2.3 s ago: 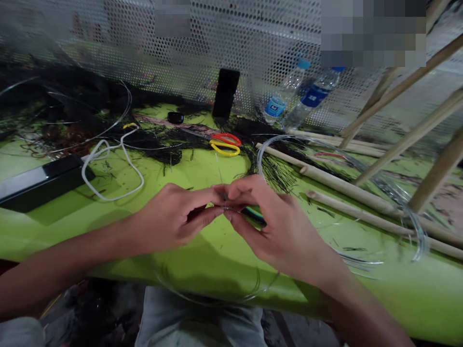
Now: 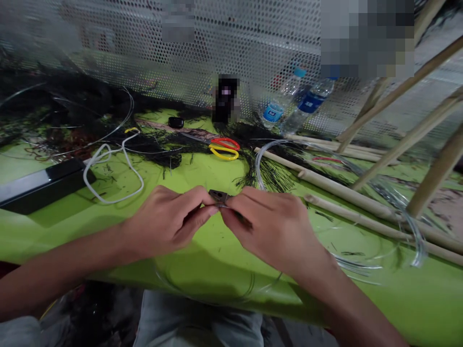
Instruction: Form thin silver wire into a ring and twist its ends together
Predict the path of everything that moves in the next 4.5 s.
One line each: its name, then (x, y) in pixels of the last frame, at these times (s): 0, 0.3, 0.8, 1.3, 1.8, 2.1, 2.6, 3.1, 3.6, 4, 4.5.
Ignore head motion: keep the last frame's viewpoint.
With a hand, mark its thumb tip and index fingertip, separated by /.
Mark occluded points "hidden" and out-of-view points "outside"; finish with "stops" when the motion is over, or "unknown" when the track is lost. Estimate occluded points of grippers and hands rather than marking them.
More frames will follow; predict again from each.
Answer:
right hand: (226, 203)/(231, 220) (219, 210)/(211, 207) (226, 201)/(214, 205) (213, 206)/(227, 221) (225, 208)/(236, 223) (219, 211)/(229, 224) (222, 215)/(211, 223) (219, 209)/(215, 199) (222, 200)/(214, 207) (211, 206)/(221, 220) (229, 213)/(240, 237)

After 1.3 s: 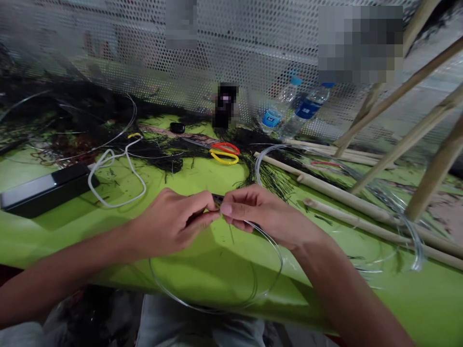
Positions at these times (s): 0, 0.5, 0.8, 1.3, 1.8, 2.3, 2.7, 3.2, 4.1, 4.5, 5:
left hand: (215, 211)/(206, 216) (214, 210)/(209, 216) (216, 210)/(213, 209) (216, 213)/(211, 214) (214, 210)/(207, 213) (212, 206)/(205, 211) (212, 210)/(206, 214) (212, 218)/(214, 216) (211, 207)/(207, 211) (213, 209)/(206, 212) (217, 214)/(212, 220)
right hand: (215, 211)/(228, 224) (227, 212)/(237, 227) (221, 215)/(230, 228) (224, 219)/(213, 227) (221, 213)/(217, 203) (224, 204)/(215, 211) (213, 210)/(223, 223) (230, 217)/(241, 240) (227, 213)/(215, 217) (219, 201)/(226, 219) (226, 216)/(238, 230)

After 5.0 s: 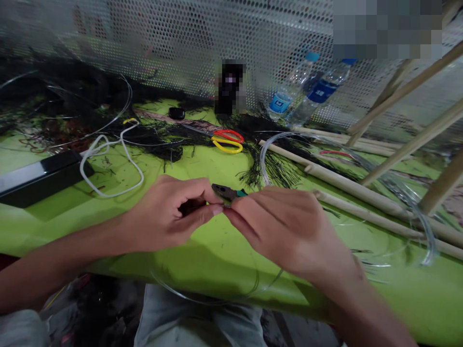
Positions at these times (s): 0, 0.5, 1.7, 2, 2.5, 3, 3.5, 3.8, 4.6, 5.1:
left hand: (219, 205)/(213, 212) (220, 201)/(212, 201) (216, 204)/(205, 212) (215, 209)/(213, 212) (215, 195)/(207, 200) (214, 198)/(207, 202) (214, 198)/(210, 203) (214, 194)/(207, 199) (211, 188)/(207, 192) (214, 200)/(209, 203)
right hand: (229, 207)/(242, 223) (226, 202)/(219, 209) (218, 210)/(228, 219) (230, 210)/(234, 222) (224, 202)/(214, 199) (231, 198)/(221, 206) (227, 199)/(232, 213) (225, 198)/(235, 211) (233, 198)/(216, 197) (219, 204)/(228, 219)

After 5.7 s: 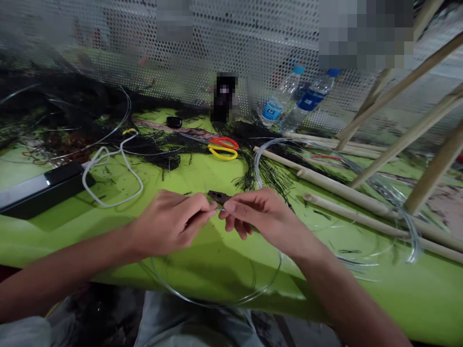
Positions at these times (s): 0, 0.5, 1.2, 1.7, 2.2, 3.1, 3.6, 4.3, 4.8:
thin silver wire ring: (216, 256) (214, 256) (193, 222) (195, 201) (221, 166) (198, 168) (207, 170) (221, 173) (222, 180)
pliers with green and black handles: (233, 205) (233, 205) (237, 207) (299, 200) (269, 246) (258, 233) (255, 228) (248, 216) (247, 214)
left hand: (210, 209)/(205, 212) (209, 207)/(205, 210) (189, 156)/(190, 182) (198, 171)/(202, 174) (206, 195)/(233, 194) (218, 187)/(232, 185) (213, 193)/(244, 196) (215, 197)/(234, 195) (228, 199)/(232, 189)
right hand: (217, 207)/(222, 224) (220, 207)/(218, 211) (245, 221)/(248, 208) (284, 215)/(272, 215) (269, 278)/(250, 235) (260, 265)/(244, 225) (251, 254)/(244, 245) (241, 237)/(236, 225) (237, 235)/(231, 220)

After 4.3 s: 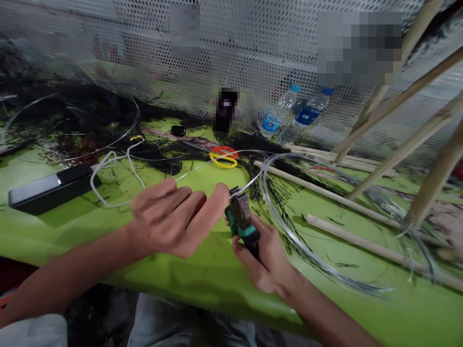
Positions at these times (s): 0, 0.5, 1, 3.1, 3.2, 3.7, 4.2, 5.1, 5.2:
thin silver wire ring: (217, 179) (217, 185) (217, 198) (269, 297) (268, 305) (265, 314) (269, 317) (279, 271) (267, 262)
pliers with green and black handles: (243, 222) (242, 220) (240, 219) (286, 189) (263, 196) (260, 205) (257, 212) (247, 210) (244, 215)
left hand: (211, 201)/(228, 200) (222, 203)/(225, 194) (223, 202)/(224, 197) (220, 184)/(220, 204) (228, 194)/(224, 217) (240, 211)/(230, 236) (244, 215)/(233, 239) (226, 196)/(228, 213) (227, 201)/(224, 216)
right hand: (236, 242)/(231, 230) (232, 241)/(227, 225) (227, 235)/(223, 217) (271, 199)/(272, 173) (258, 205)/(258, 176) (252, 209)/(256, 182) (242, 211)/(251, 191) (245, 217)/(239, 196) (240, 220)/(236, 200)

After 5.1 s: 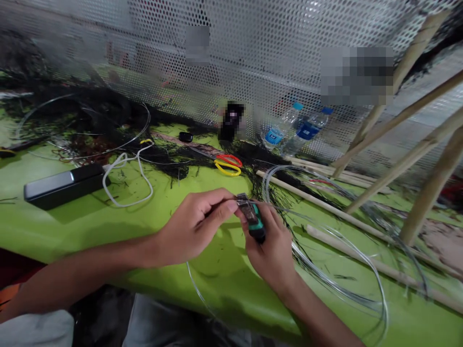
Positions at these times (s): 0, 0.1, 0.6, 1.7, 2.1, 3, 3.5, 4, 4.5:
thin silver wire ring: (287, 275) (275, 266) (274, 265) (270, 253) (282, 264) (299, 311) (292, 308) (239, 249) (227, 269)
pliers with green and black handles: (252, 218) (248, 222) (245, 228) (243, 223) (247, 220) (260, 216) (254, 208) (292, 187) (287, 201)
left hand: (238, 203)/(238, 219) (238, 208)/(234, 222) (238, 217)/(234, 229) (236, 214)/(227, 227) (236, 215)/(233, 232) (252, 221)/(237, 240) (246, 214)/(238, 229) (227, 189)/(219, 201) (234, 202)/(213, 219)
right hand: (249, 225)/(245, 204) (244, 227)/(241, 208) (238, 230)/(235, 213) (233, 224)/(232, 213) (239, 223)/(237, 207) (262, 206)/(257, 195) (257, 204)/(253, 190) (288, 193)/(286, 178) (277, 199)/(266, 201)

